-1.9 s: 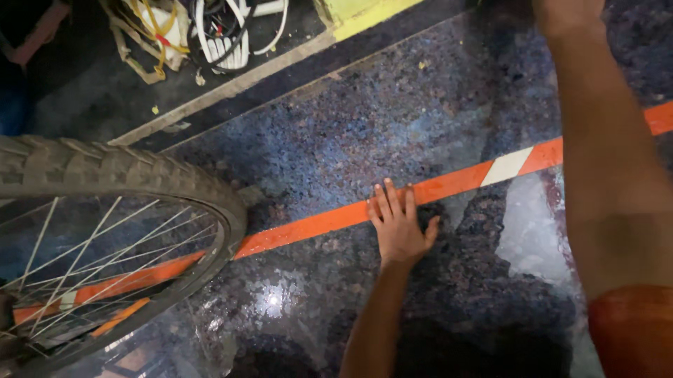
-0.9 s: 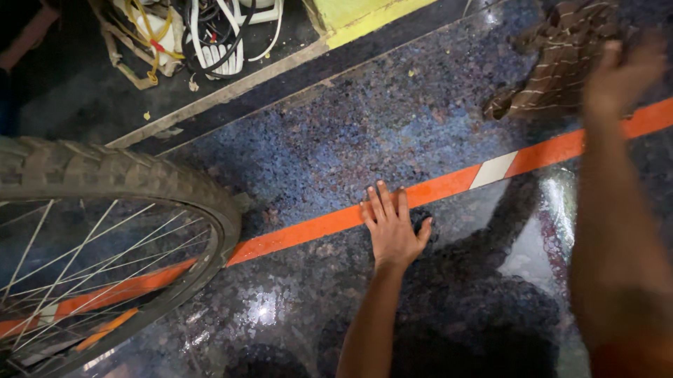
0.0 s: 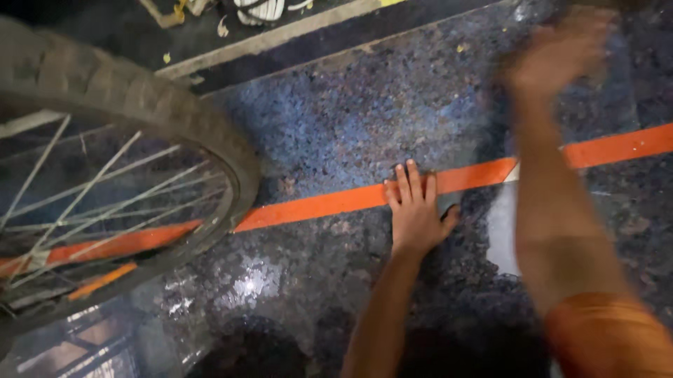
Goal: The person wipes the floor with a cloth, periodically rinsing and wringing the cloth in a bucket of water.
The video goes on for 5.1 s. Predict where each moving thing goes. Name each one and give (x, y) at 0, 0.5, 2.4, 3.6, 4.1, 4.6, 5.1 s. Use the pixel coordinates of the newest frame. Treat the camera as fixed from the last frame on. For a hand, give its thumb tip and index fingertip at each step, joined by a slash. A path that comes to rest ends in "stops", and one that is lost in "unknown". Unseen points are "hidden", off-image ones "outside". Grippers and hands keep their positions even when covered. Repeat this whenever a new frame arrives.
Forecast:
brown striped cloth: (573, 37) (374, 71) (555, 86) hidden (359, 265) (405, 242) (464, 212)
left hand: (457, 209)/(429, 173) (350, 233)/(336, 217) (300, 232)/(271, 219) (345, 284)/(318, 257) (352, 345)/(318, 308) (345, 346)/(318, 313) (259, 332)/(239, 327)
right hand: (544, 23)/(592, 7) (358, 97)/(364, 62) (519, 121)/(553, 92) unknown

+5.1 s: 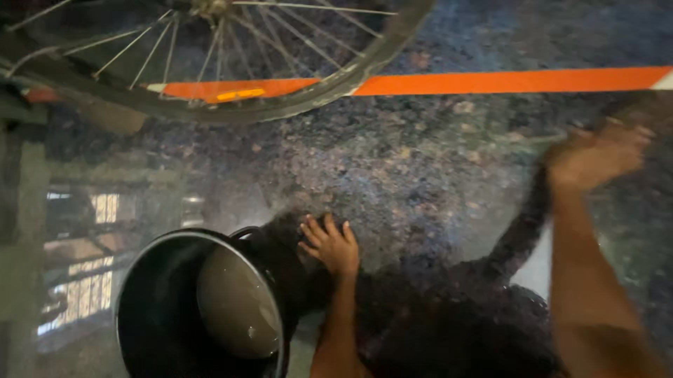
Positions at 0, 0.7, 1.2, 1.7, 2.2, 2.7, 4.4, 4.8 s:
brown striped cloth: (629, 118) (336, 126) outside (583, 254) (529, 261) (388, 287) (300, 232) (404, 89)
black bucket: (205, 310) (205, 310) (205, 310) (205, 310) (205, 310) (242, 319) (166, 306) (184, 302)
left hand: (346, 223)/(326, 213) (351, 221)/(331, 213) (362, 227)/(347, 214) (421, 250)/(408, 225) (250, 281)/(224, 259) (331, 353)/(316, 306) (254, 352)/(235, 334) (267, 359)/(249, 340)
right hand: (545, 129)/(582, 108) (362, 143)/(360, 117) outside (541, 271)/(562, 252) (516, 279)/(546, 262) (385, 331)/(387, 305) (328, 240)/(310, 226) (386, 120)/(406, 95)

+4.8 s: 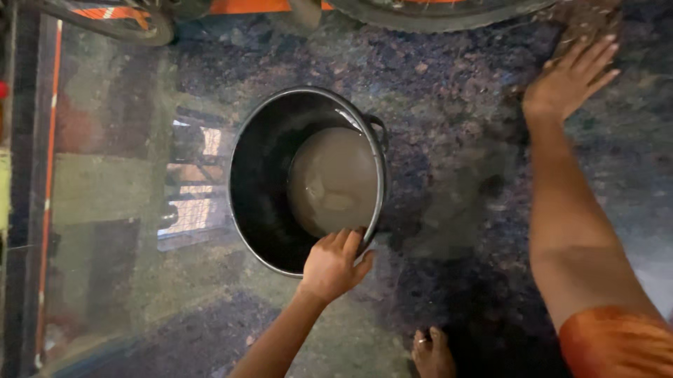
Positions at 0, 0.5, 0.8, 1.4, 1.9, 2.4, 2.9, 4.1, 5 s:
brown striped cloth: (584, 29) (450, 185) outside (534, 256) outside outside outside outside outside
black bucket: (307, 181) (311, 168) (302, 171) (304, 180) (297, 187) (312, 223) (461, 289) outside outside
left hand: (371, 254)/(360, 232) (364, 232)/(354, 221) (354, 223)/(339, 214) (352, 230)/(338, 211) (338, 232)/(338, 217) (359, 269)/(359, 261) outside/(539, 372) (427, 348)/(429, 336) outside
right hand: (544, 64)/(580, 39) (478, 216)/(476, 191) outside (526, 313)/(524, 288) outside outside unknown

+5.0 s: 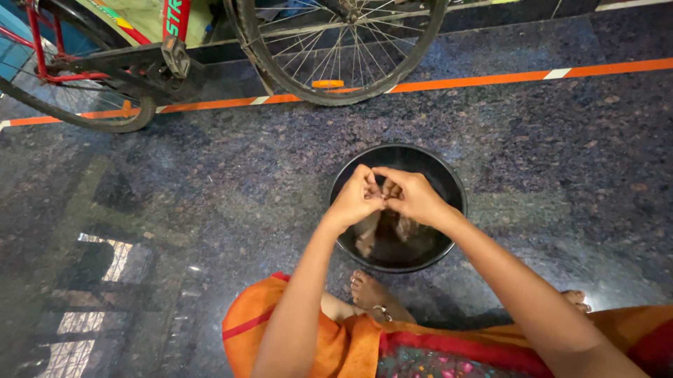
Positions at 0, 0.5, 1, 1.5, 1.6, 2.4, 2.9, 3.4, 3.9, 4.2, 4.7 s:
brown striped cloth: (385, 215) (405, 203) (419, 191) (416, 183) (417, 178) (406, 250) (396, 224) (397, 190) (385, 171) (395, 228) (404, 223)
left hand: (380, 199)/(372, 182) (406, 216)/(404, 190) (408, 203)/(405, 176) (377, 191)/(363, 186) (366, 183)/(356, 179) (392, 242)/(395, 234) (383, 200)/(382, 199) (348, 172)/(351, 169) (334, 142)/(339, 136) (378, 226)/(380, 212) (392, 204)/(393, 200)
right hand: (385, 201)/(376, 172) (405, 168)/(401, 163) (423, 157)/(416, 152) (460, 129)/(452, 117) (471, 119)/(466, 107) (415, 243)/(415, 240) (417, 211)/(412, 202) (436, 172)/(428, 159) (428, 115)/(420, 112) (411, 220)/(406, 214) (414, 210)/(408, 205)

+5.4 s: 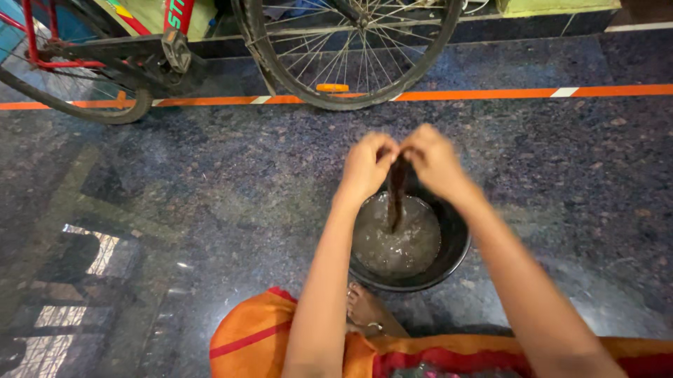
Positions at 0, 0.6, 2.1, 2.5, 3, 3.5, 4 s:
brown striped cloth: (396, 189) (406, 249) (398, 185) (401, 248) (402, 224) (413, 189) (436, 171)
left hand: (392, 157)/(394, 153) (393, 255)/(395, 249) (340, 156)/(342, 144) (385, 249)/(383, 237) (395, 206)/(393, 195) (425, 201)/(421, 167) (400, 208)/(396, 198)
right hand: (410, 155)/(405, 151) (421, 257)/(418, 251) (459, 130)/(458, 123) (419, 238)/(417, 234) (400, 219)/(395, 201) (410, 167)/(409, 156) (467, 137)/(470, 133)

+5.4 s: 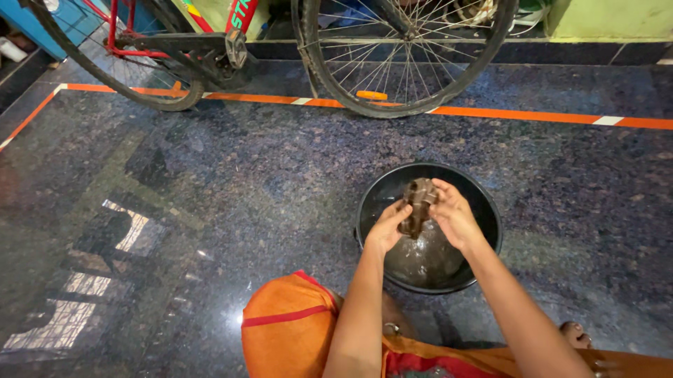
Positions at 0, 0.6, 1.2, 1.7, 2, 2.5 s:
brown striped cloth: (419, 205) (426, 223) (418, 204) (426, 238) (435, 235) (431, 240)
left hand: (412, 209)/(417, 201) (431, 239)/(431, 221) (420, 217)/(416, 212) (420, 244)/(418, 240) (425, 235)/(429, 220) (439, 250)/(435, 252)
right hand: (432, 206)/(434, 182) (432, 230)/(425, 211) (435, 213)/(431, 189) (432, 238)/(430, 232) (437, 244)/(438, 239) (434, 235)/(432, 222)

